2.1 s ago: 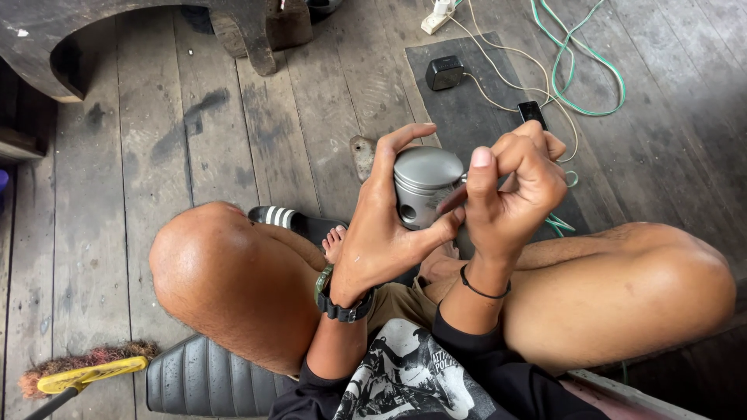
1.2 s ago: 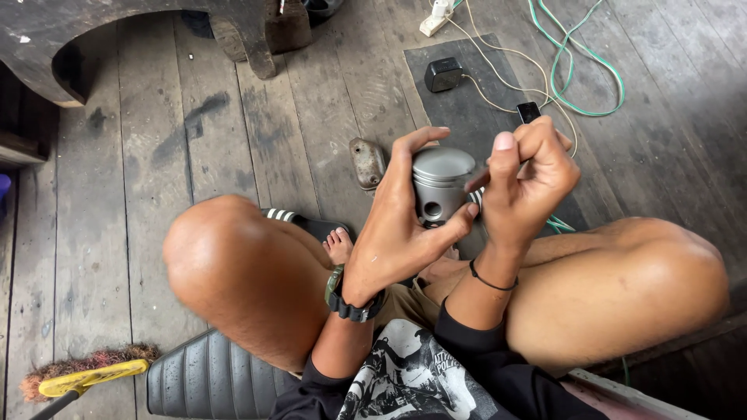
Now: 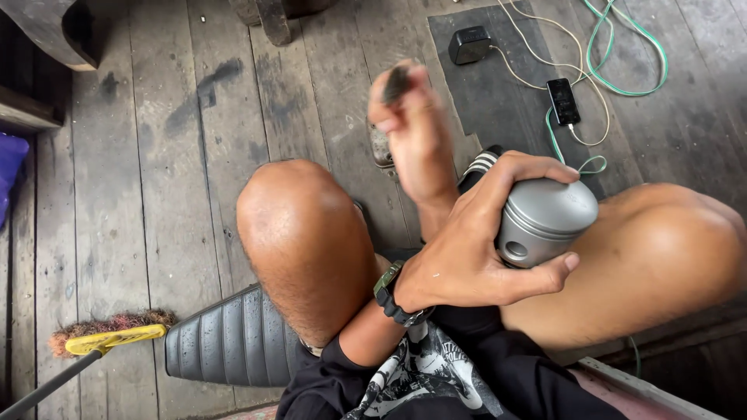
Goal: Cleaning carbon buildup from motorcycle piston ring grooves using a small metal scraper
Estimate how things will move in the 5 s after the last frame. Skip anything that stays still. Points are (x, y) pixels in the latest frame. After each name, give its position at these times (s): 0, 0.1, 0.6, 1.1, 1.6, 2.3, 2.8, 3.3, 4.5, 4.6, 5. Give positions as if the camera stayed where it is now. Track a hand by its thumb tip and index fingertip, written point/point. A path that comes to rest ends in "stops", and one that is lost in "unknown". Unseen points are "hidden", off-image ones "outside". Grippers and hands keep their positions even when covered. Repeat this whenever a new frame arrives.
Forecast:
silver metal piston: (542, 220) (543, 214) (464, 160) (480, 170) (471, 169) (465, 169) (466, 172) (464, 172) (467, 178) (471, 180) (474, 175)
small red-handled scraper tool: (396, 91) (348, 103) (563, 119) (518, 185) (529, 162) (521, 160) (508, 182) (524, 156) (524, 171) (524, 175) (513, 181)
left hand: (563, 265)/(560, 174) (562, 257)/(557, 163) (471, 189)/(465, 107) (496, 199)/(483, 108) (493, 198)/(474, 116) (496, 201)/(469, 118) (494, 202)/(472, 122) (495, 203)/(470, 120) (499, 211)/(474, 128) (500, 212)/(476, 128) (506, 208)/(478, 123)
right hand: (405, 89)/(382, 102) (363, 104)/(349, 110) (591, 93)/(565, 121) (555, 138)/(547, 162) (566, 124)/(554, 157) (552, 122)/(543, 152) (546, 133)/(538, 161) (557, 121)/(546, 151) (557, 131)/(548, 163) stops

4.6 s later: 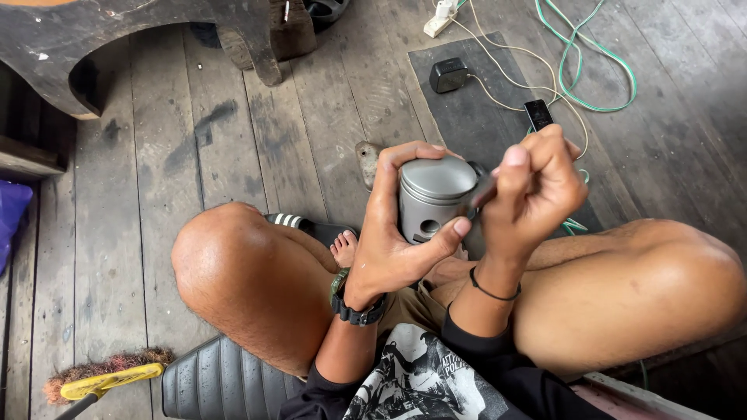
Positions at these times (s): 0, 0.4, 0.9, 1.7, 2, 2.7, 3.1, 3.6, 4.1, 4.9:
silver metal piston: (434, 199) (436, 195) (436, 184) (439, 184) (440, 185) (437, 185) (432, 182) (431, 184) (435, 189) (444, 186)
small red-handled scraper tool: (484, 191) (475, 197) (490, 172) (489, 179) (485, 184) (487, 175) (474, 183) (465, 186) (480, 174) (474, 191)
left hand: (464, 227)/(433, 153) (470, 223)/(433, 148) (470, 210)/(432, 139) (466, 209)/(441, 144) (470, 211)/(433, 133) (462, 205)/(438, 144) (462, 205)/(425, 129) (459, 204)/(424, 139) (462, 210)/(431, 145) (471, 212)/(440, 133)
right hand: (510, 152)/(510, 181) (506, 153)/(507, 181) (515, 131)/(518, 166) (509, 137)/(514, 173) (506, 144)/(513, 176) (506, 137)/(513, 173) (497, 140)/(505, 176) (485, 143)/(493, 177) (498, 135)/(504, 170) (499, 145)/(504, 177)

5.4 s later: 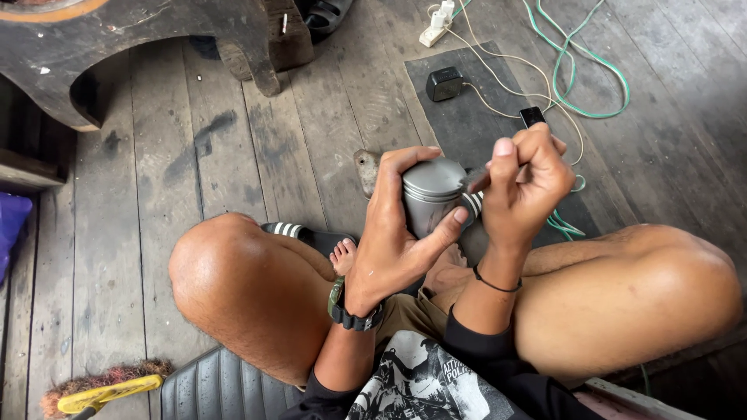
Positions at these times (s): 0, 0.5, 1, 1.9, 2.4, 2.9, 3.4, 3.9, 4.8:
silver metal piston: (433, 196) (432, 194) (439, 195) (420, 195) (424, 196) (413, 199) (411, 196) (412, 196) (401, 196)
small red-handled scraper tool: (481, 183) (465, 193) (484, 190) (459, 187) (453, 199) (460, 189) (434, 205) (453, 184) (435, 193)
left hand: (460, 216)/(431, 154) (460, 218)/(433, 148) (467, 220)/(434, 135) (455, 216)/(426, 156) (458, 212)/(432, 156) (383, 181)/(420, 157) (387, 179)/(416, 155) (393, 178)/(416, 156) (381, 177)/(402, 154)
right hand: (497, 147)/(505, 179) (487, 150)/(496, 183) (503, 152)/(508, 185) (479, 149)/(487, 181) (477, 148)/(483, 186) (477, 150)/(484, 187) (455, 155)/(466, 193) (472, 145)/(480, 184) (450, 152)/(464, 190)

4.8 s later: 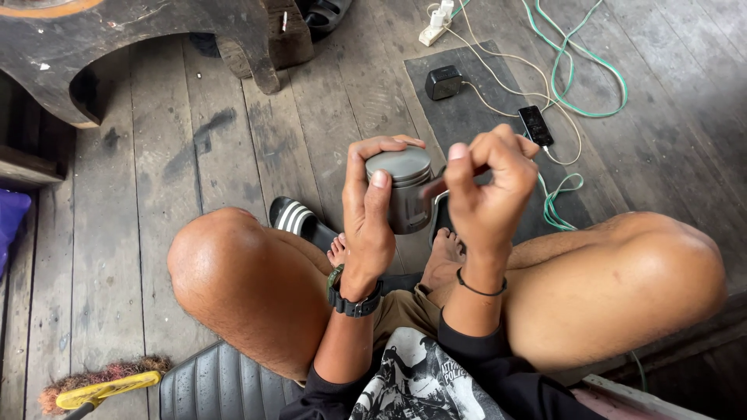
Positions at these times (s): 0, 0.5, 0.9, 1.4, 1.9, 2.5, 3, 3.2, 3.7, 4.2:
silver metal piston: (403, 189) (397, 187) (391, 186) (396, 186) (392, 186) (390, 186) (389, 188) (388, 187) (384, 188) (378, 187)
small red-handled scraper tool: (437, 187) (413, 212) (421, 200) (422, 199) (434, 188) (424, 193) (406, 214) (433, 184) (403, 217) (423, 194)
left hand: (382, 170)/(404, 148) (374, 173)/(399, 148) (363, 170)/(391, 146) (369, 167)/(392, 145) (370, 168)/(392, 144) (369, 170)/(389, 145) (363, 172)/(388, 148) (359, 171)/(385, 148) (351, 172)/(379, 147) (342, 169)/(368, 145)
right hand: (451, 146)/(465, 184) (430, 157)/(449, 196) (439, 152)/(454, 192) (442, 152)/(457, 191) (450, 148)/(460, 188) (439, 149)/(458, 191) (429, 156)/(450, 196) (448, 145)/(462, 183) (417, 161)/(441, 201) (437, 150)/(453, 188)

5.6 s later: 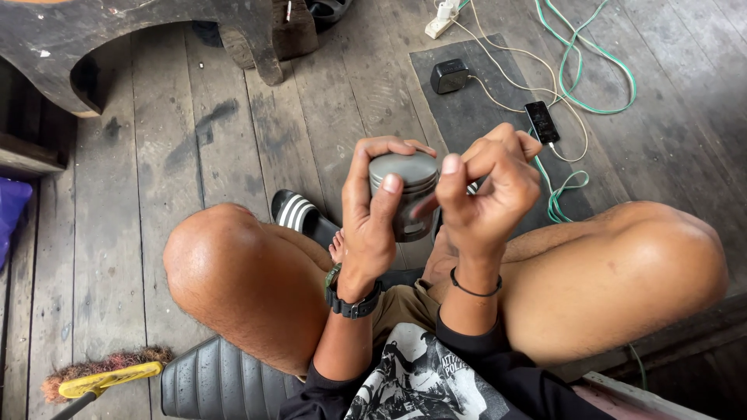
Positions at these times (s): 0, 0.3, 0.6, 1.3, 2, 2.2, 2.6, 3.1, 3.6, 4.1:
silver metal piston: (407, 195) (419, 197) (425, 199) (443, 215) (441, 191) (411, 179) (398, 176) (383, 176) (383, 178) (361, 175)
small red-handled scraper tool: (428, 204) (451, 193) (472, 186) (483, 215) (484, 203) (475, 173) (438, 182) (414, 194) (397, 209) (399, 189)
left hand: (395, 176)/(410, 153) (398, 177)/(426, 153) (386, 161)/(431, 153) (385, 160)/(454, 156) (398, 157)/(452, 150) (374, 153)/(416, 137) (359, 154)/(395, 133) (347, 161)/(376, 138) (344, 161)/(375, 142) (317, 166)/(347, 139)
right hand: (450, 153)/(465, 188) (472, 143)/(477, 175) (509, 147)/(461, 150) (540, 188)/(430, 185) (524, 175)/(474, 174) (497, 129)/(487, 159) (449, 139)/(466, 172) (422, 147)/(446, 183) (416, 153)/(438, 193) (410, 144)/(426, 182)

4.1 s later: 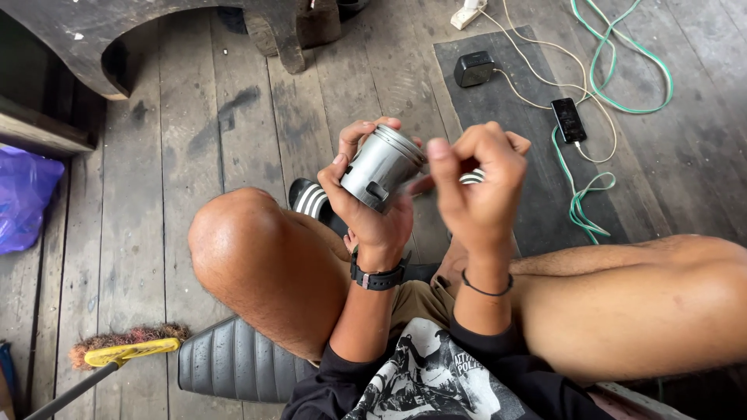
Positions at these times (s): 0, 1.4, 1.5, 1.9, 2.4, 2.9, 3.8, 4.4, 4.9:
small red-handled scraper tool: (424, 184) (409, 191) (419, 177) (406, 196) (407, 199) (403, 200) (416, 181) (414, 180) (410, 189)
left hand: (339, 157)/(370, 130) (338, 167)/(365, 139) (340, 168)/(366, 140) (342, 169)/(370, 140) (341, 173)/(371, 143) (342, 172)/(372, 143) (347, 171)/(373, 143) (349, 170)/(376, 141) (354, 169)/(380, 140)
right hand: (438, 137)/(452, 178) (427, 199)/(412, 191) (432, 194)/(417, 186) (428, 200)/(414, 191) (428, 200)/(413, 192) (425, 203)/(410, 197) (428, 189)/(417, 180) (428, 190)/(415, 182) (429, 194)/(418, 186)

